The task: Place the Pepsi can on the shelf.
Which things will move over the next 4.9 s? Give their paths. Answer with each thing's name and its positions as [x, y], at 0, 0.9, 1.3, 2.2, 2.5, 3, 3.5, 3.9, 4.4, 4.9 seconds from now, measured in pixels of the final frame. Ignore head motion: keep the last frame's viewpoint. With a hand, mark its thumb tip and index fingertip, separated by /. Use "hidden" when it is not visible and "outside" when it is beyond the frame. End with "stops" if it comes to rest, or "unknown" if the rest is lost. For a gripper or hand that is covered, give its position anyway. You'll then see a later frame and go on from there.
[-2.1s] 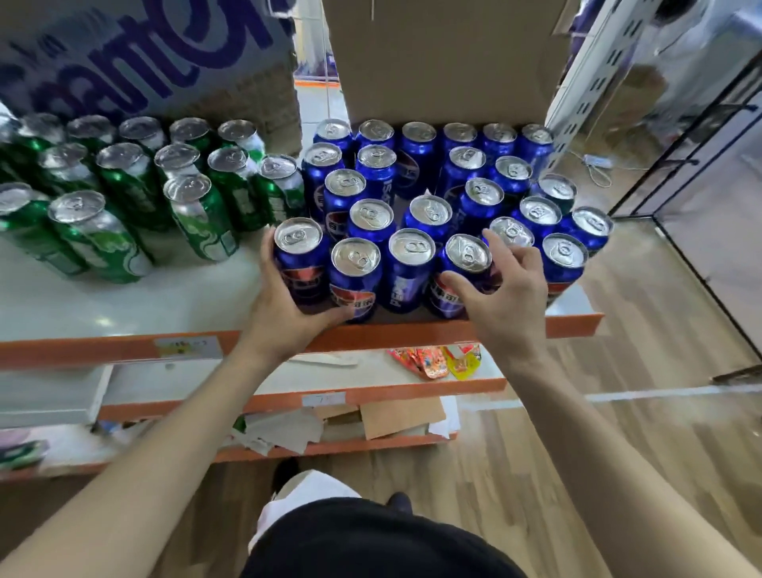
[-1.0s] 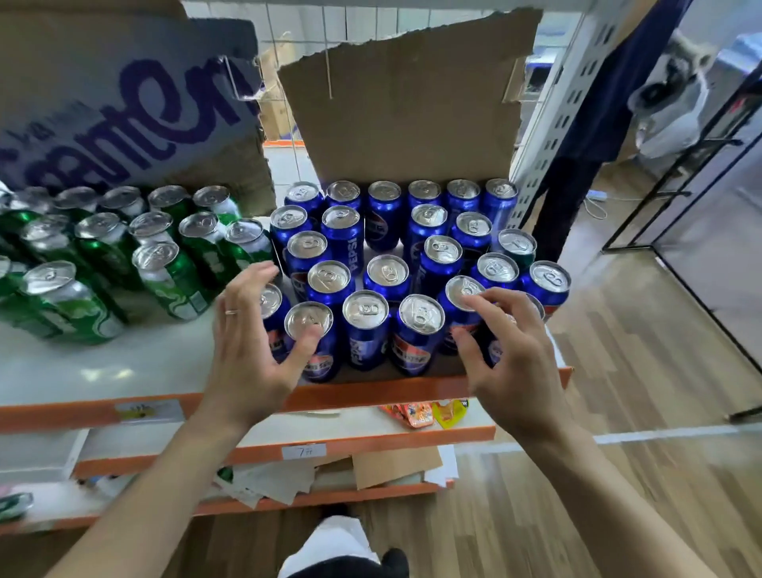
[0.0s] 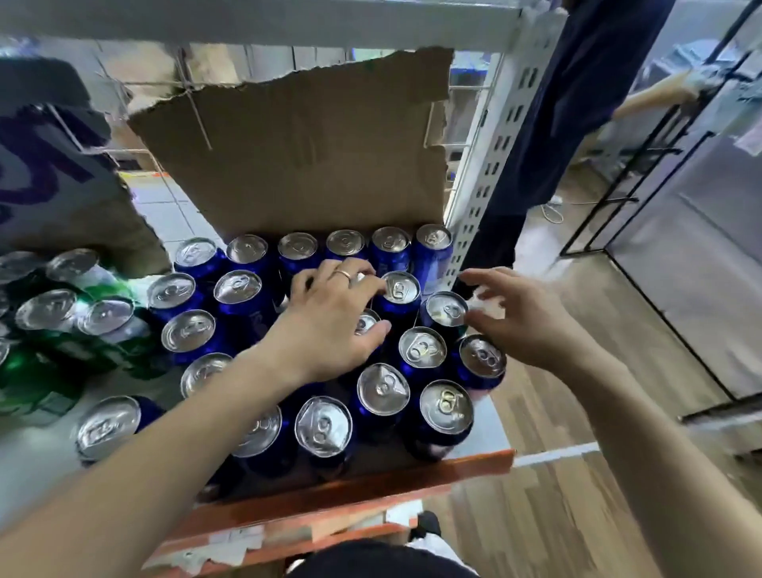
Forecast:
green Sprite can: [443, 319] [461, 261] [248, 312] outside outside outside outside outside outside outside
green Sprite can: [30, 381] [30, 381] hidden hidden hidden hidden hidden hidden hidden outside
left hand: [393, 319]/[387, 281] [340, 283]/[320, 246] [16, 385]/[36, 320] outside outside outside outside outside outside outside
right hand: [464, 312]/[456, 273] [461, 236]/[460, 202] [235, 277]/[245, 225] outside outside outside outside outside outside outside

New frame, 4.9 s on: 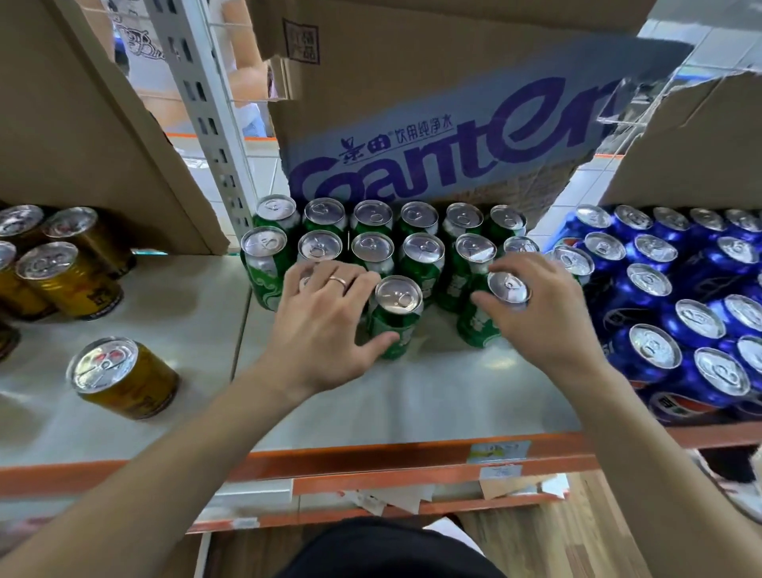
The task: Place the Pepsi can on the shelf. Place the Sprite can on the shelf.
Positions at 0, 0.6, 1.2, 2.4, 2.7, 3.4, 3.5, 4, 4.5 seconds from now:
green Sprite can: [492, 310] [448, 316] stops
left hand: [393, 335]/[369, 282] [406, 332]/[387, 288] [460, 333]/[437, 285] outside outside outside outside outside outside
right hand: [470, 295]/[490, 265] [449, 328]/[461, 284] [515, 341]/[534, 278] outside outside outside outside outside outside

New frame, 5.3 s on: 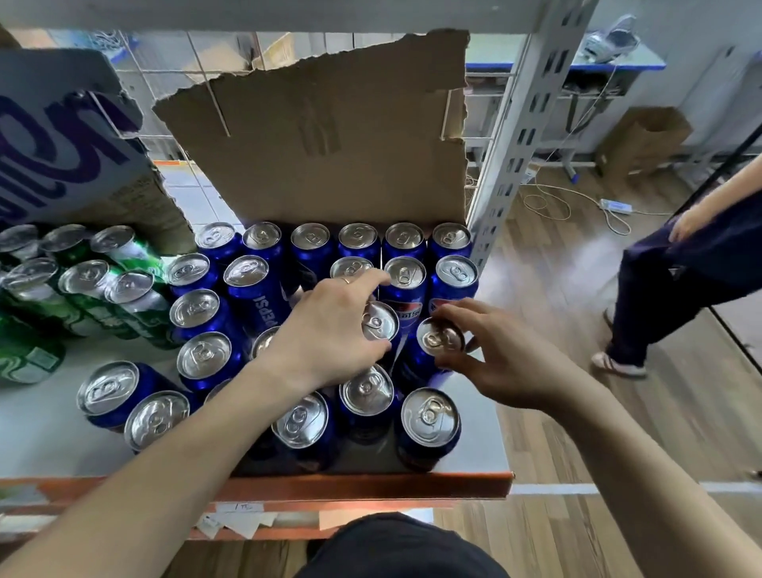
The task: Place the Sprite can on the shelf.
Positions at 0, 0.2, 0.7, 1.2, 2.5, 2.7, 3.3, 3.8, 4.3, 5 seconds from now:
blue Pepsi can: [376, 334] [406, 332] [418, 335] [414, 321] stops
blue Pepsi can: [431, 354] [459, 339] [468, 334] [469, 323] stops
blue Pepsi can: [426, 429] [426, 429] [426, 429] [426, 430] [453, 386] stops
blue Pepsi can: [277, 355] [277, 355] [277, 355] [277, 355] [277, 355] [277, 355] [279, 359] [283, 324] [296, 294] [297, 287]
blue Pepsi can: [305, 431] [305, 431] [305, 431] [305, 431] [305, 431] [308, 424] [336, 394] [350, 332] [355, 334] [357, 326]
left hand: [388, 339]/[390, 272] [415, 335]/[419, 270] [431, 335]/[419, 302] [372, 427]/[382, 368] [291, 387]/[274, 358] [275, 385]/[262, 346] [291, 366]/[276, 341] [287, 324]/[283, 302] [306, 296]/[293, 276] [238, 316]/[230, 298]
right hand: [433, 352]/[425, 312] [461, 342]/[456, 309] [467, 334]/[468, 298] [424, 464]/[414, 392] [342, 418]/[340, 380] [285, 471]/[288, 402] [337, 418]/[324, 376] [347, 334]/[340, 299] [350, 338]/[352, 295] [298, 354]/[304, 307]

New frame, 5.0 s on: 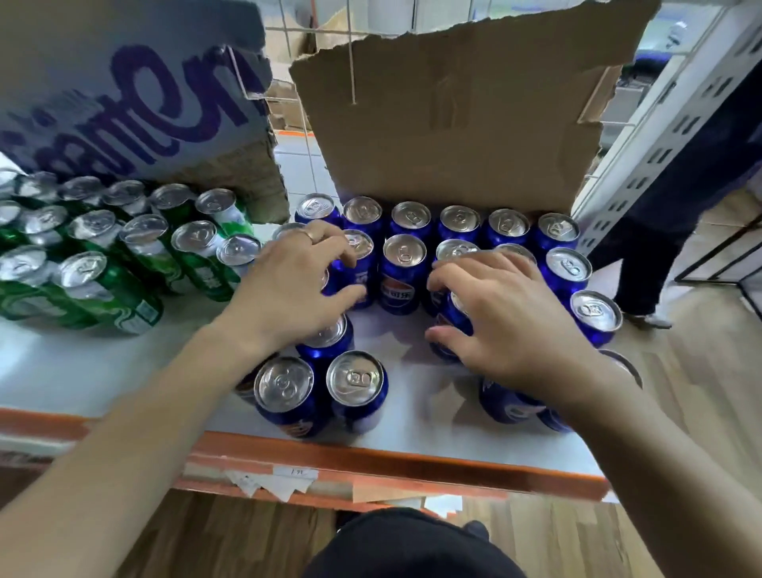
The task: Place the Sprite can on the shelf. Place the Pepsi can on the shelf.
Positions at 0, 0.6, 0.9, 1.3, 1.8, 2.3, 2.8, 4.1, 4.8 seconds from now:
blue Pepsi can: [357, 392] [380, 391] [450, 380] [461, 381] [467, 379] stops
blue Pepsi can: [325, 340] [323, 341] [331, 344] [395, 322] [414, 316] [411, 309] stops
blue Pepsi can: [292, 397] [292, 397] [292, 397] [292, 397] [292, 397] [306, 400] [412, 367] [405, 367] [405, 367]
blue Pepsi can: [236, 356] [236, 356] [236, 356] [236, 356] [236, 356] [236, 356] [236, 356] [343, 360] [343, 364]
blue Pepsi can: [307, 288] [307, 288] [307, 288] [307, 288] [307, 288] [307, 288] [307, 288] [307, 288] [326, 295]
left hand: [363, 291]/[347, 272] [331, 356]/[305, 329] [343, 352]/[311, 338] [410, 333]/[386, 316] [414, 331]/[392, 312] [310, 425]/[307, 372] [421, 384]/[420, 347] [351, 386]/[345, 330] [342, 313]/[321, 259]
right hand: [425, 335]/[429, 287] [389, 418]/[389, 370] [457, 405]/[457, 351] [470, 405]/[458, 351] [476, 401]/[464, 354] [478, 399]/[470, 367] [476, 397]/[463, 357] [449, 371]/[448, 343] [586, 345]/[605, 301]

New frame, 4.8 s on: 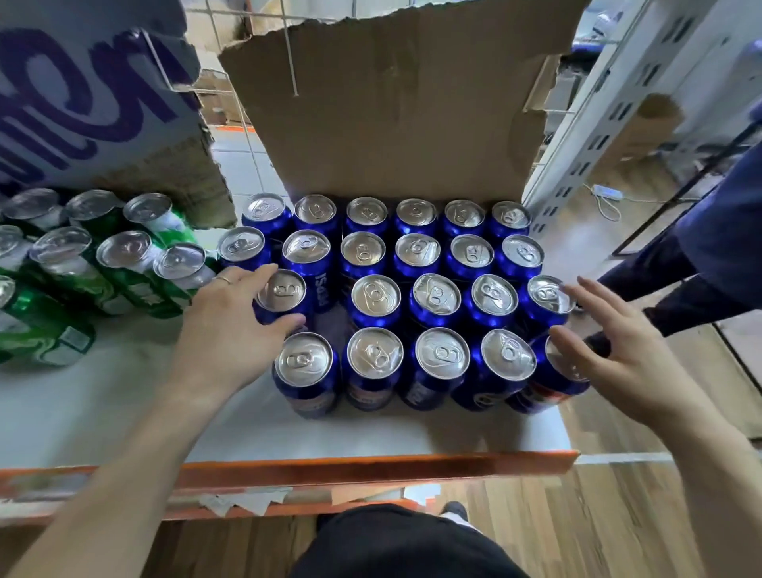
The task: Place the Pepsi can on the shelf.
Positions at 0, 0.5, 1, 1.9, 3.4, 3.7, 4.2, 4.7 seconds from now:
blue Pepsi can: [283, 301] [313, 307] [317, 304] [314, 301] [314, 301] [314, 301] [310, 304] [307, 303]
left hand: [302, 319]/[274, 264] [274, 287]/[288, 286] [275, 309]/[295, 292] [460, 352]/[411, 281] [514, 387]/[493, 322] [515, 388]/[494, 322] [517, 389]/[497, 323] [211, 350]/[227, 326]
right hand: [546, 329]/[559, 285] [583, 318]/[577, 278] [589, 321]/[530, 308] [548, 267]/[543, 227] [559, 332]/[556, 292] [560, 334]/[563, 288] [560, 338]/[560, 297] [574, 287]/[531, 272]

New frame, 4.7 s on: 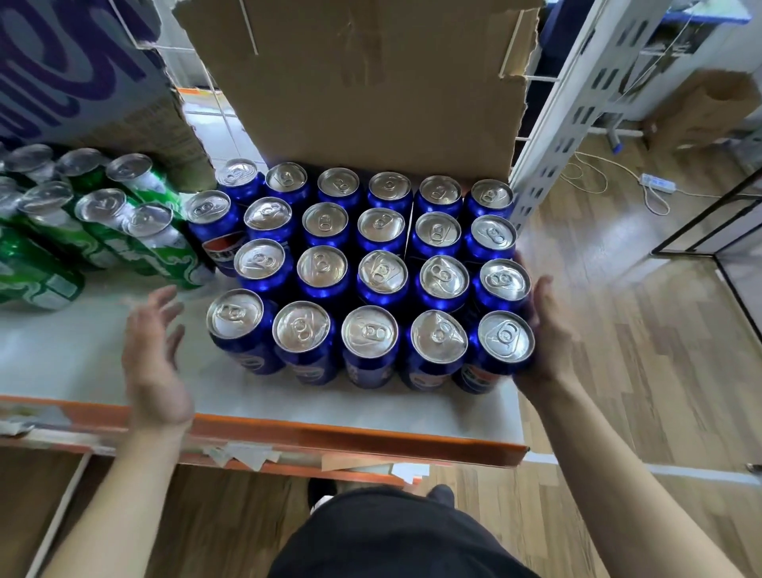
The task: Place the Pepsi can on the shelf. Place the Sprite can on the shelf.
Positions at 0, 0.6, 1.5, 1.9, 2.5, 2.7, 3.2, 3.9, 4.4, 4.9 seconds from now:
blue Pepsi can: [245, 331] [246, 332] [240, 327] [227, 332] [250, 333] stops
blue Pepsi can: [218, 231] [218, 231] [218, 231] [218, 231] [218, 231] [218, 231] [218, 235] [236, 242] [244, 246] [238, 242]
left hand: [148, 304]/[178, 285] [271, 359]/[222, 280] [370, 381]/[290, 303] [313, 365]/[238, 303] [250, 329]/[233, 279] [222, 323]/[233, 285] [193, 200]/[196, 181] [239, 197]/[226, 184] [246, 150]/[230, 145] [245, 144]/[205, 148]
right hand: [539, 274]/[502, 256] [532, 336]/[548, 287] [391, 374]/[505, 319] [394, 376]/[495, 311] [393, 350]/[424, 281] [381, 354]/[415, 284] [256, 269]/[285, 216] [256, 252]/[290, 204] [248, 244]/[279, 195] [250, 243]/[279, 196]

